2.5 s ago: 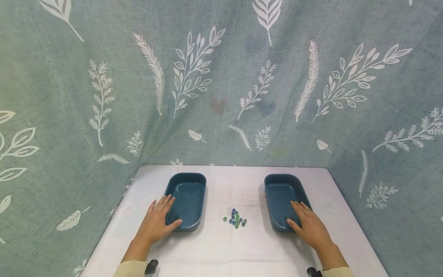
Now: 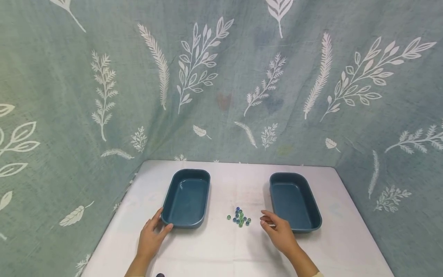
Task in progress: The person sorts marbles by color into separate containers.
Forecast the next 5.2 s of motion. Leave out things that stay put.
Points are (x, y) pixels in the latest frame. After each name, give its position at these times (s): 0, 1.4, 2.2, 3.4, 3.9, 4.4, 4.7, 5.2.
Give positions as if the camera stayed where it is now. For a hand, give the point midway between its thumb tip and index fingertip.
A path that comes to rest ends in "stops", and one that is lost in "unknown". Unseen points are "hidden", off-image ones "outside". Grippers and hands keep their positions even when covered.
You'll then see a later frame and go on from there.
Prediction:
green glass marble: (249, 220) (249, 220) (249, 219) (246, 213) (238, 206) (227, 201) (223, 199) (215, 195)
right hand: (252, 215) (242, 218) (240, 217) (237, 214) (228, 207) (218, 201) (213, 198) (205, 195)

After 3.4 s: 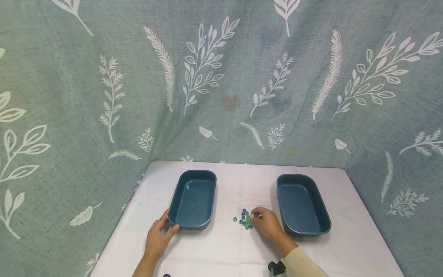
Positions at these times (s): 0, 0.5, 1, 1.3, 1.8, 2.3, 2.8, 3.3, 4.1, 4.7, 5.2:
green glass marble: (252, 215) (244, 208) (233, 203) (229, 200) (221, 197) (212, 196) (210, 198) (209, 211) (209, 211) hidden hidden
right hand: (243, 216) (234, 208) (224, 203) (219, 200) (211, 196) (203, 195) (202, 198) (202, 198) (211, 203) (226, 211) (233, 218)

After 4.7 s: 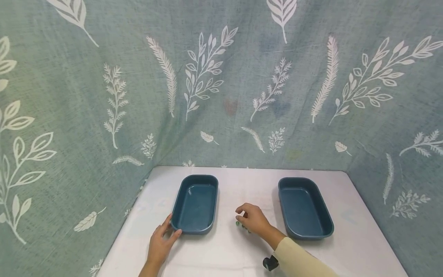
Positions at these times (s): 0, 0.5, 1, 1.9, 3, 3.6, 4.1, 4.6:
green glass marble: (249, 231) (249, 231) (249, 231) (249, 230) (250, 228) (248, 223) (242, 217) (237, 210)
right hand: (228, 214) (235, 222) (242, 227) (240, 230) (240, 228) (238, 222) (233, 217) (228, 211)

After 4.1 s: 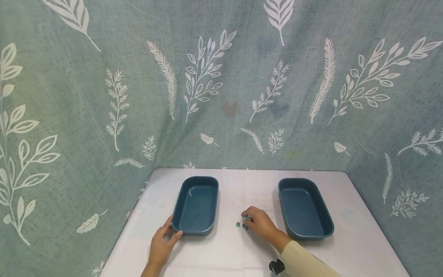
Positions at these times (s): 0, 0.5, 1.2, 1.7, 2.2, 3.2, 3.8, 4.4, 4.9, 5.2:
green glass marble: (244, 218) (238, 211) (231, 206) (224, 201) (215, 198) (206, 192) stops
right hand: (234, 218) (229, 212) (222, 206) (216, 201) (207, 199) (207, 201) (214, 206) (227, 214) (232, 218) (230, 219)

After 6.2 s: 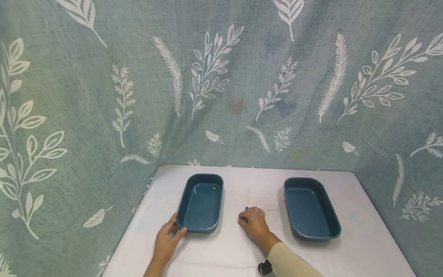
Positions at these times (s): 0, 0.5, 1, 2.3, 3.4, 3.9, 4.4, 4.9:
green glass marble: (240, 220) (244, 214) (246, 207) (235, 197) (220, 199) (219, 199) (220, 200) (189, 219)
right hand: (230, 218) (234, 213) (237, 206) (226, 197) (211, 198) stops

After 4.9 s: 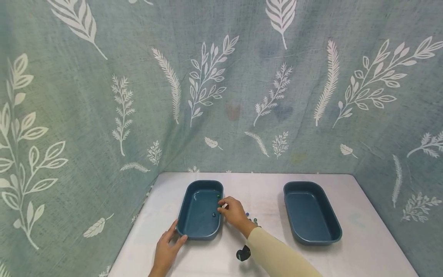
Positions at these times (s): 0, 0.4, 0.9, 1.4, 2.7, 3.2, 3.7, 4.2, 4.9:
right hand: (210, 206) (212, 206) (221, 207) (235, 207) (252, 224) (249, 227) stops

